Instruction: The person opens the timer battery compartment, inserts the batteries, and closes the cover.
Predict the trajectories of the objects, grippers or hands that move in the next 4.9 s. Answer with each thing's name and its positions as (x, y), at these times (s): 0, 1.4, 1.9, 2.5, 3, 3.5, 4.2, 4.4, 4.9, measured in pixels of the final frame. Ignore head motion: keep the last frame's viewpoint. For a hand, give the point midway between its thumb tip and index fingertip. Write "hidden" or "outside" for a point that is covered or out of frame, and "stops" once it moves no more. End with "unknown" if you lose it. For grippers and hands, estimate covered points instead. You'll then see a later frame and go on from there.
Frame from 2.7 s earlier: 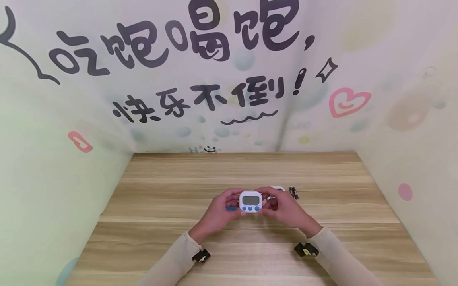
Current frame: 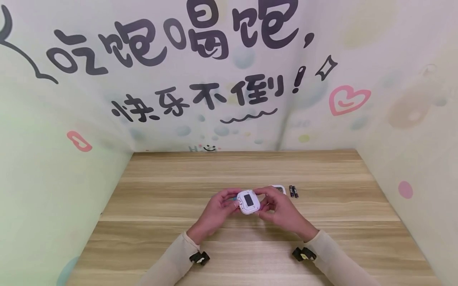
white digital timer: (248, 202) (250, 207) (252, 208) (249, 204) (242, 204) (238, 205) stops
white battery cover: hidden hidden hidden (259, 200) (264, 208) (271, 224) stops
left hand: (240, 198) (247, 203) (249, 204) (246, 200) (239, 200) (235, 200) stops
right hand: (253, 203) (251, 203) (253, 202) (254, 197) (259, 205) (268, 220) (266, 221) (267, 221) (267, 213)

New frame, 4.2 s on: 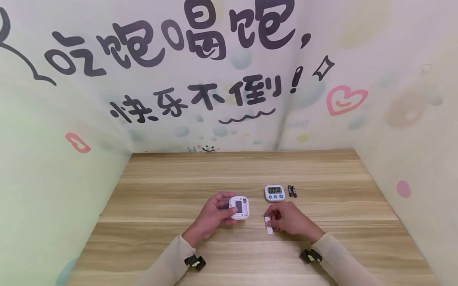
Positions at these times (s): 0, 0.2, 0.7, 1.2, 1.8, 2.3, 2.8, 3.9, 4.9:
black AAA battery: (294, 191) (294, 191) (294, 191) hidden hidden (294, 190) (295, 190) (288, 187) (262, 198)
right hand: (265, 221) (265, 221) (266, 213) (277, 194) (291, 187) (290, 191) (291, 192) (285, 188) (259, 199)

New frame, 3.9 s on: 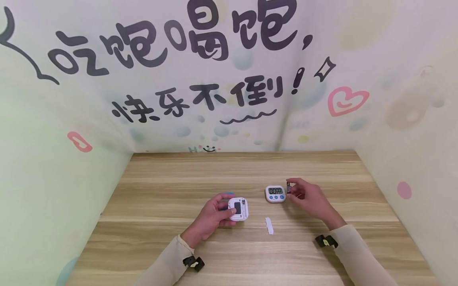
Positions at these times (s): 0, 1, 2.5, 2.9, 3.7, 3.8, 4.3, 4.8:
white digital timer: (238, 209) (241, 209) (244, 212) (244, 212) (245, 214) (245, 215) (246, 217) (245, 213)
black AAA battery: (288, 188) (263, 198) (250, 211) stops
left hand: (234, 204) (237, 205) (240, 207) stops
right hand: (286, 189) (260, 200) (250, 208) (249, 209) (248, 213) (248, 213) (249, 214) (250, 208)

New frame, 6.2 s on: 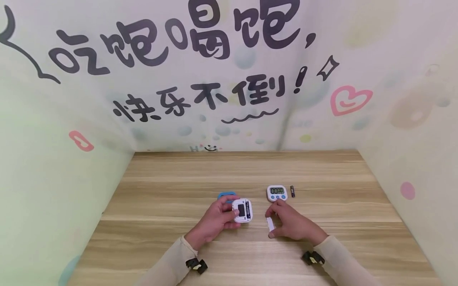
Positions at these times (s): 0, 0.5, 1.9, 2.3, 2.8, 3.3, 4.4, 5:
white battery cover: (270, 224) (269, 221) (258, 208) (255, 211) (255, 212) (256, 214) hidden hidden
left hand: (239, 205) (239, 205) (243, 206) (243, 206) (243, 207) (245, 208) (248, 208) (246, 205)
right hand: (266, 226) (266, 224) (255, 204) (252, 207) (253, 208) stops

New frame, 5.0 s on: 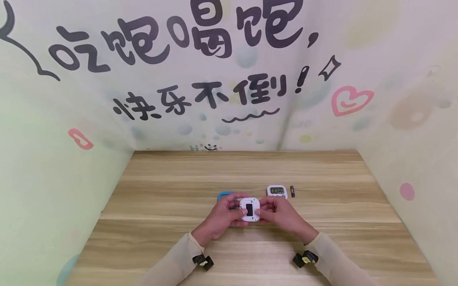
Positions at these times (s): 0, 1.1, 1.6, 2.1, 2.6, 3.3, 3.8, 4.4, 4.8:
white digital timer: (250, 209) (252, 202) (255, 198) (257, 195) (255, 195) (255, 195) (250, 193) stops
left hand: (246, 204) (246, 200) (250, 199) (253, 195) (251, 195) (250, 194) (238, 193) (226, 199) (225, 200)
right hand: (255, 211) (256, 201) (256, 200) (257, 195) (256, 195) (254, 195) (241, 193) (231, 198) (231, 200)

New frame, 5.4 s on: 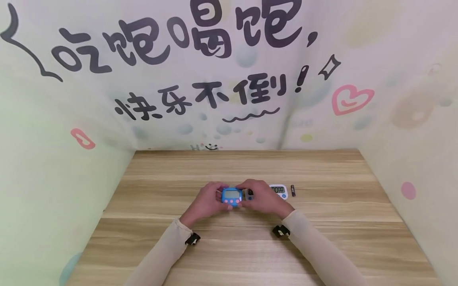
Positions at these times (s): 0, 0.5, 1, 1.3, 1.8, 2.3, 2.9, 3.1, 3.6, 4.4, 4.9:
blue digital timer: (232, 197) (243, 195) (247, 196) (247, 195) (246, 193) (245, 195) (245, 195) (246, 196) (248, 199) (250, 204) (250, 205)
left hand: (230, 196) (239, 194) (242, 194) (241, 193) (241, 195) (241, 195) (242, 196) (240, 194) (242, 194) (246, 200) (248, 201)
right hand: (235, 196) (246, 193) (250, 195) (252, 194) (252, 196) (250, 194) (250, 196) (252, 196) (250, 200) stops

